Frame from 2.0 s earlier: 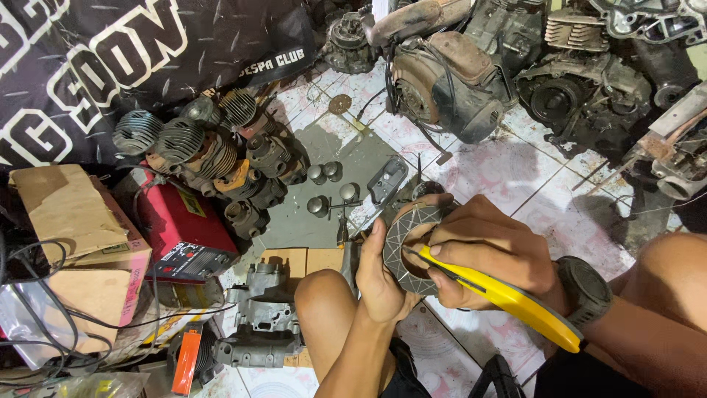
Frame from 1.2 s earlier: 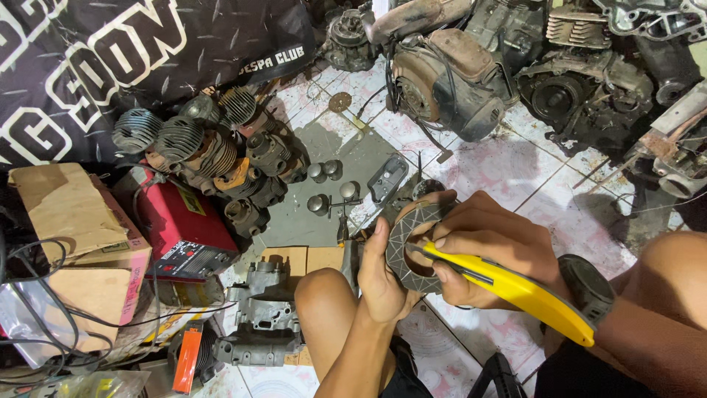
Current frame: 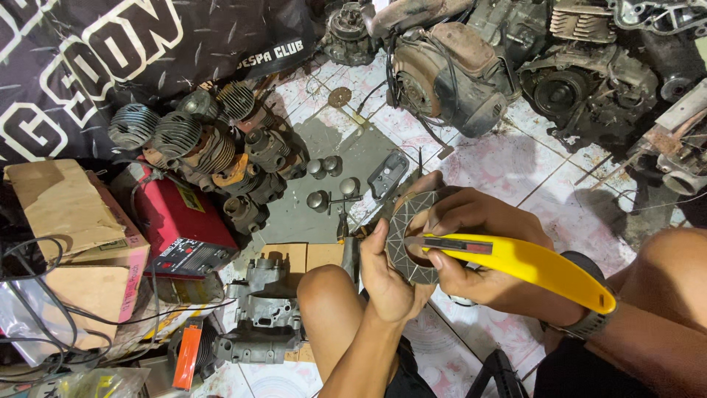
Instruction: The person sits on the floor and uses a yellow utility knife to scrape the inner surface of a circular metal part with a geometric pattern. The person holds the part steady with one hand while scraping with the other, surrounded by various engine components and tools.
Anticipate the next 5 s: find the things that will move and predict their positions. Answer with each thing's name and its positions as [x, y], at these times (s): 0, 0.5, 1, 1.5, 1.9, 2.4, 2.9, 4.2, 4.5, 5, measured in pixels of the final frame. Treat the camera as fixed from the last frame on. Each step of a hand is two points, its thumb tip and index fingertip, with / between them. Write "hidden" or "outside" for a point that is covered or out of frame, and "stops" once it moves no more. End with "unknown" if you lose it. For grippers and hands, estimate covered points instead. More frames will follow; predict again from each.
yellow utility knife: [514, 258] [516, 266] [512, 278] [513, 278] [514, 279] [515, 281] [516, 278] [479, 291] [499, 299] [524, 286]
right hand: [431, 257]/[435, 236] [432, 262]/[441, 241] [430, 267]/[432, 247] [430, 270]/[433, 250] [432, 266]/[437, 246] [432, 273]/[431, 250] [433, 271]/[434, 255] [432, 247]/[432, 240] [434, 248]/[462, 265] [441, 278]/[443, 250]

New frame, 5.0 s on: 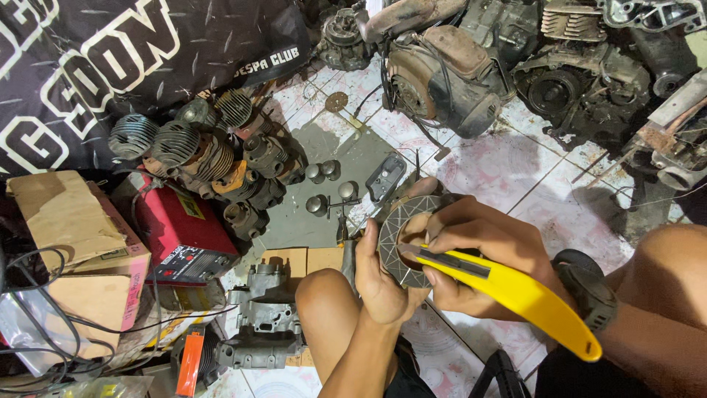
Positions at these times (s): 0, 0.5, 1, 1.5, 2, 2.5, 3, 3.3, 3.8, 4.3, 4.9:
yellow utility knife: [509, 284] [502, 289] [500, 292] [501, 297] [502, 297] [505, 295] [544, 272] [555, 259] [497, 300] [492, 301] [491, 305]
metal ring plate with geometric pattern: [418, 241] [417, 241] [417, 241] [417, 242] [418, 243] [420, 243] [428, 234] [435, 232] [417, 245] stops
left hand: [371, 225]/[428, 191] [374, 228]/[429, 192] [375, 229]/[428, 192] [374, 229]/[427, 194] [375, 230]/[428, 194] [377, 231]/[428, 194] [381, 220]/[423, 188] [427, 240]/[425, 182] [365, 225]/[426, 191] [371, 226]/[428, 197] [372, 228]/[427, 198]
right hand: [429, 278]/[431, 251] [426, 278]/[427, 257] [428, 278]/[427, 259] [428, 282]/[428, 257] [427, 283]/[429, 260] [430, 279]/[428, 258] [453, 248]/[466, 227] [466, 239]/[483, 214] [431, 285]/[430, 257] [428, 290]/[428, 259] [425, 290]/[431, 264]

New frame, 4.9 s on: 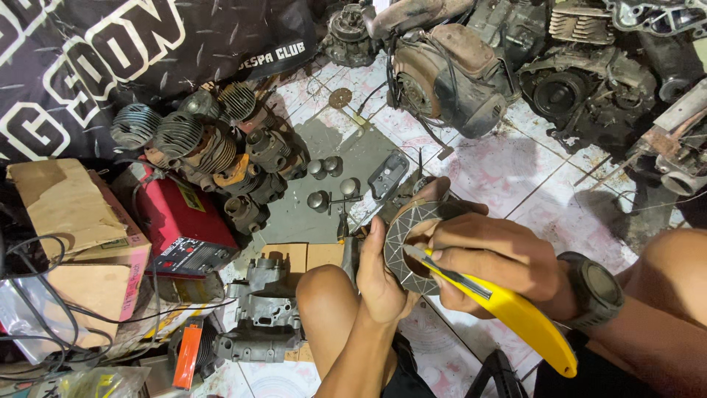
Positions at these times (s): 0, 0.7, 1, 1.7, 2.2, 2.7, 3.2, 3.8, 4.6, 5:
yellow utility knife: [499, 302] [514, 293] [512, 292] [515, 289] [516, 288] [520, 283] [520, 289] stops
left hand: [379, 224]/[434, 195] [388, 231]/[440, 208] [389, 233]/[430, 232] [391, 233]/[435, 217] [393, 232]/[436, 216] [392, 233]/[433, 235] [393, 234]/[425, 251] [393, 234]/[428, 250] [395, 235]/[423, 256] [393, 236]/[423, 257]
right hand: [432, 286]/[440, 260] [447, 275]/[448, 247] [452, 271]/[449, 245] [450, 270]/[444, 247] [452, 270]/[443, 247] [445, 270]/[447, 244] [454, 267]/[453, 243] stops

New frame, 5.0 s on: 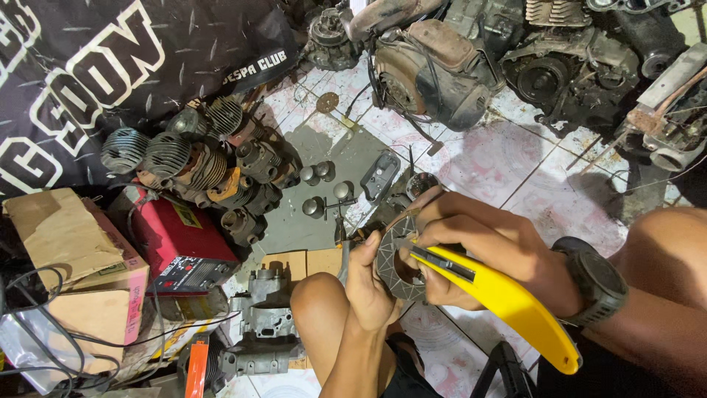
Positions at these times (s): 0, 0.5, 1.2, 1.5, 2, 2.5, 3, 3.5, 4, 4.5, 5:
yellow utility knife: [489, 289] [489, 282] [490, 282] [490, 275] [493, 284] [528, 246] [483, 219] [494, 196] [497, 274] [488, 281] [486, 280]
metal ring plate with geometric pattern: [411, 253] [411, 253] [412, 253] [412, 252] [413, 254] [425, 251] [430, 239] [433, 225] [409, 238] [410, 242] [410, 243]
left hand: [374, 241]/[404, 260] [375, 241]/[407, 246] [374, 242]/[401, 256] [374, 242]/[401, 257] [376, 242]/[401, 256] [372, 234]/[429, 206] [366, 227]/[427, 201] [377, 229]/[423, 185] [363, 229]/[419, 188] [366, 233]/[422, 190] [368, 235]/[422, 191]
right hand: [423, 268]/[419, 244] [425, 267]/[420, 242] [428, 262]/[421, 240] [424, 259]/[427, 236] [426, 259]/[424, 239] [444, 221]/[453, 198] [438, 204]/[456, 163] [449, 175]/[471, 150] [423, 255]/[429, 230] [423, 265]/[427, 234] [427, 267]/[421, 241]

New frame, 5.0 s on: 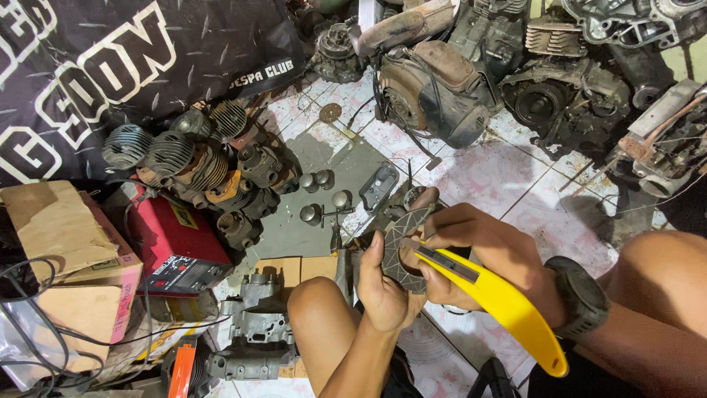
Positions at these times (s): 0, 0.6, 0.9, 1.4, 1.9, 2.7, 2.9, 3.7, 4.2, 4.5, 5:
yellow utility knife: [489, 287] [498, 286] [489, 289] [502, 282] [497, 282] [493, 287] [495, 287] [501, 280] [502, 286] stops
left hand: [377, 239]/[429, 201] [377, 237]/[430, 202] [379, 241]/[417, 214] [383, 244]/[435, 220] [383, 242]/[421, 241] [384, 244]/[419, 226] [385, 244]/[420, 226] [386, 243]/[421, 229] [387, 245]/[421, 229] [387, 245]/[418, 240] [390, 244]/[424, 238]

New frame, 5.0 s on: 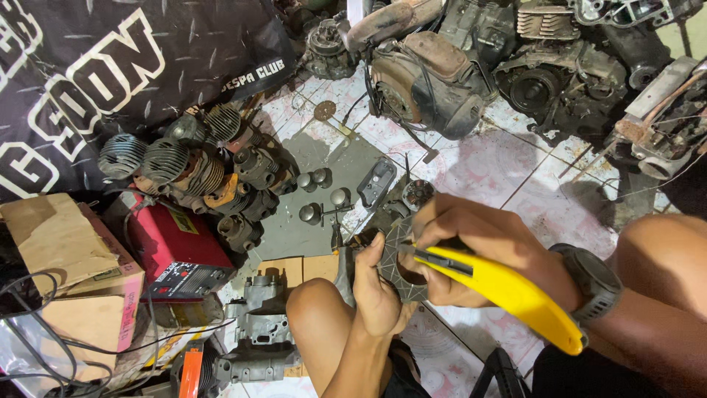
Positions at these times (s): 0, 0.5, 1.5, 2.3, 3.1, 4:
yellow utility knife: [492, 281] [491, 279] [492, 283] [492, 279] [503, 267] [482, 218]
metal ring plate with geometric pattern: [412, 256] [411, 258] [413, 258] [413, 258] [415, 257] [441, 250]
left hand: [380, 243]/[414, 235] [378, 243]/[411, 234] [380, 245]/[413, 235] [379, 245]/[410, 236] [379, 244]/[421, 242] [407, 242]/[427, 213]
right hand: [426, 272]/[426, 247] [424, 274]/[422, 247] [431, 273]/[420, 249] [427, 273]/[426, 244] [426, 256]/[431, 234] [435, 229]/[453, 171]

